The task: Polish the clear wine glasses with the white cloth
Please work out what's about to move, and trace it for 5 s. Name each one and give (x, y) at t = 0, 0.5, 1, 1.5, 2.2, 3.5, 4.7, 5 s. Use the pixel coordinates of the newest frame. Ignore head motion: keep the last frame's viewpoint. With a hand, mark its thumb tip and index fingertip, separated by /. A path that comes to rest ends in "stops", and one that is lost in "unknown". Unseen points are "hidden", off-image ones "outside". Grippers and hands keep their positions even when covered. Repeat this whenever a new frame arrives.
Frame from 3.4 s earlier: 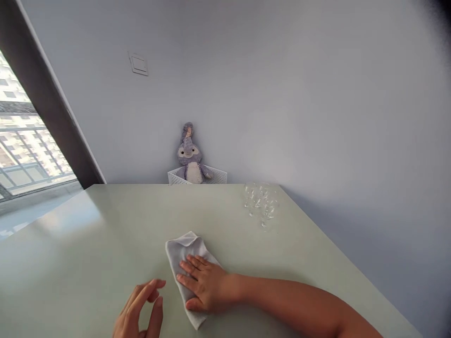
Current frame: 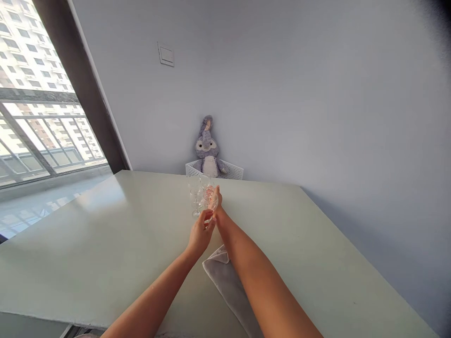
white cloth: (227, 284) (227, 284) (227, 284) (227, 284) (227, 284) (240, 297) (224, 213) (227, 216)
clear wine glass: hidden hidden hidden hidden hidden (161, 200) (212, 214) (218, 216)
left hand: (214, 219)/(215, 214) (185, 210)/(183, 209) (172, 207)/(168, 207) (156, 212)/(156, 213) (151, 211)/(148, 209) (146, 212)/(152, 211) (219, 214)/(215, 208) (220, 214)/(220, 212)
right hand: (219, 186)/(207, 186) (195, 186)/(188, 187) unknown

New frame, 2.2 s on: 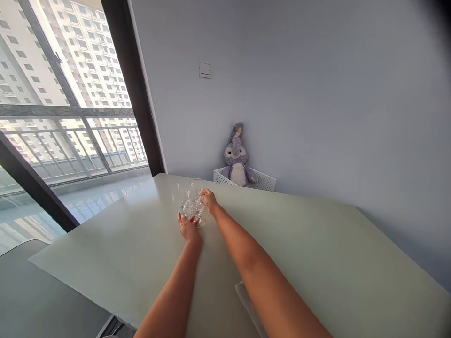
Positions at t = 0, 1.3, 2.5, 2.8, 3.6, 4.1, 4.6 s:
white cloth: (247, 302) outside (261, 229) (265, 234) (275, 238) (270, 250) (283, 282)
clear wine glass: hidden (194, 206) (248, 229) (255, 232) (258, 229) (256, 234) (271, 241)
left hand: (184, 215)/(181, 213) (181, 216)/(185, 215) (257, 230)/(250, 223) (258, 231)/(256, 228) (255, 227)/(250, 225) (265, 237)/(254, 225) (280, 254)/(278, 234)

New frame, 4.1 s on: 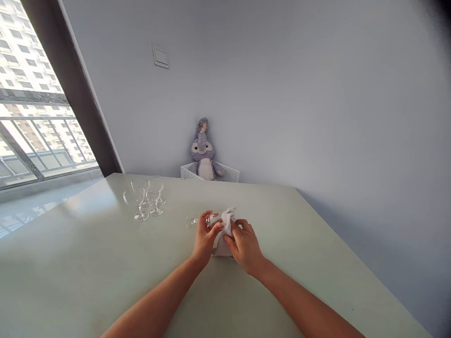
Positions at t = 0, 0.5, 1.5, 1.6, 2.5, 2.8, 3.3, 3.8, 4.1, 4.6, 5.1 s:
white cloth: (225, 233) (238, 256) (232, 260) (232, 253) (258, 217) (241, 227) (239, 251) (237, 257) (237, 244) (223, 268) (213, 275)
clear wine glass: (212, 221) (227, 224) (229, 232) (231, 233) (221, 212) (235, 233) (241, 223) (227, 223) (224, 222) (213, 215) (229, 222)
left hand: (218, 222)/(212, 213) (231, 234)/(232, 217) (230, 232)/(234, 223) (227, 228)/(233, 223) (215, 223)/(214, 212) (231, 243)/(231, 241) (231, 235)/(230, 217) (233, 231)/(225, 215) (230, 227)/(219, 214) (219, 221)/(205, 208) (231, 233)/(219, 211)
right hand: (227, 235)/(223, 221) (241, 229)/(238, 238) (239, 236)/(235, 248) (232, 247)/(231, 250) (259, 227)/(251, 215) (238, 236)/(232, 228) (243, 228)/(231, 226) (229, 242)/(228, 244) (235, 242)/(237, 242) (220, 258)/(219, 253) (229, 223)/(227, 225)

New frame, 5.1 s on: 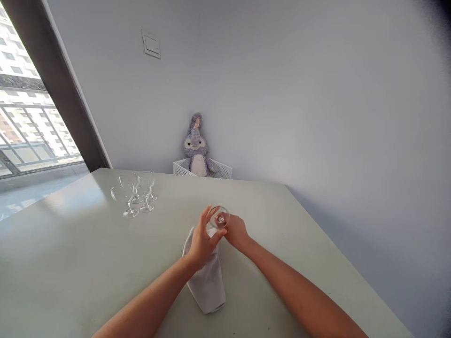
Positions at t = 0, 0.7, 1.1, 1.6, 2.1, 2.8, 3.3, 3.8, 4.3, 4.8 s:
white cloth: (206, 277) (206, 277) (206, 277) (204, 265) (223, 225) (222, 237) (217, 236) (222, 231) (238, 209) (231, 212)
clear wine glass: (220, 218) (272, 190) stops
clear wine glass: (149, 192) (149, 192) (149, 192) (150, 194) (189, 200) (214, 218) (213, 221) (219, 219) (217, 213) (228, 221)
left hand: (222, 228)/(211, 207) (200, 214)/(195, 207) (138, 202)/(146, 199) (137, 199)/(150, 200) (181, 198)/(181, 201) (219, 222)/(217, 214) (213, 215)/(219, 215) (211, 217)/(215, 212) (210, 219)/(211, 219) (223, 233)/(223, 232)
right hand: (221, 219)/(219, 221) (266, 198)/(266, 199) (265, 208)/(263, 208) (181, 262)/(191, 249) (233, 211)/(229, 214) (220, 232)/(217, 231) (219, 234)/(217, 234) (224, 224)/(222, 228) (242, 215)/(235, 207) (232, 217)/(226, 213)

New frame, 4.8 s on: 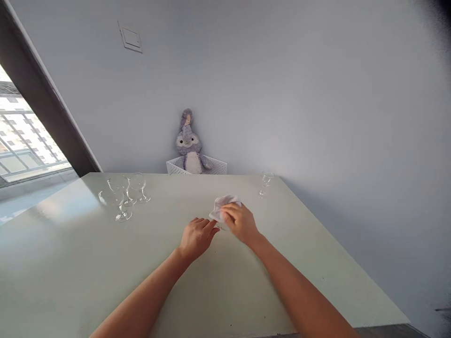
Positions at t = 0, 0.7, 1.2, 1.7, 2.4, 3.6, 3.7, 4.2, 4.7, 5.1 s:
white cloth: (223, 208) (220, 219) (222, 209) (206, 237) (208, 262) (208, 262) (205, 260) (209, 239) (238, 220) (226, 226)
clear wine glass: (220, 218) (217, 210) (198, 212) (188, 208) (240, 191) (251, 183) stops
clear wine glass: (116, 201) (116, 201) (116, 201) (116, 201) (116, 201) (116, 200) (116, 199) (148, 194) (199, 199) (207, 211)
left hand: (216, 229)/(217, 228) (213, 223)/(219, 225) (201, 210)/(195, 204) (198, 212)/(183, 202) (210, 218)/(201, 203) (102, 208)/(119, 200) (98, 207)/(113, 200) (137, 193)/(144, 195) (194, 197)/(193, 195) (207, 208)/(205, 205)
right hand: (224, 213)/(219, 210) (217, 218)/(215, 214) (224, 212)/(220, 207) (219, 218)/(212, 236) (236, 202)/(234, 201) (230, 228)/(228, 233) (218, 241)/(219, 250) (216, 219)/(218, 220) (243, 192)/(247, 195) (231, 197)/(232, 204)

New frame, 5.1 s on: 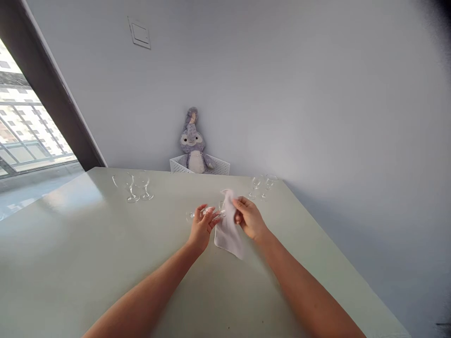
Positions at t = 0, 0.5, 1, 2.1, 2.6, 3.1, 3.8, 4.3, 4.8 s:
white cloth: (228, 228) (225, 232) (226, 233) (229, 233) (237, 208) (235, 228) (230, 225) (226, 234) hidden
clear wine glass: (210, 213) (217, 216) (221, 219) (228, 217) (214, 206) (229, 224) (238, 211) (214, 217) (198, 209)
left hand: (210, 210)/(208, 207) (220, 220)/(220, 210) (218, 218)/(222, 211) (215, 222)/(221, 211) (206, 217)/(206, 213) (223, 234)/(224, 229) (222, 230)/(227, 214) (215, 214)/(209, 209) (197, 204)/(189, 204)
right hand: (234, 200)/(236, 207) (222, 228)/(216, 224) (223, 228)/(217, 221) (227, 225)/(223, 222) (247, 207)/(240, 201) (236, 210)/(235, 222) (227, 219)/(223, 223) (225, 229)/(221, 227) unknown

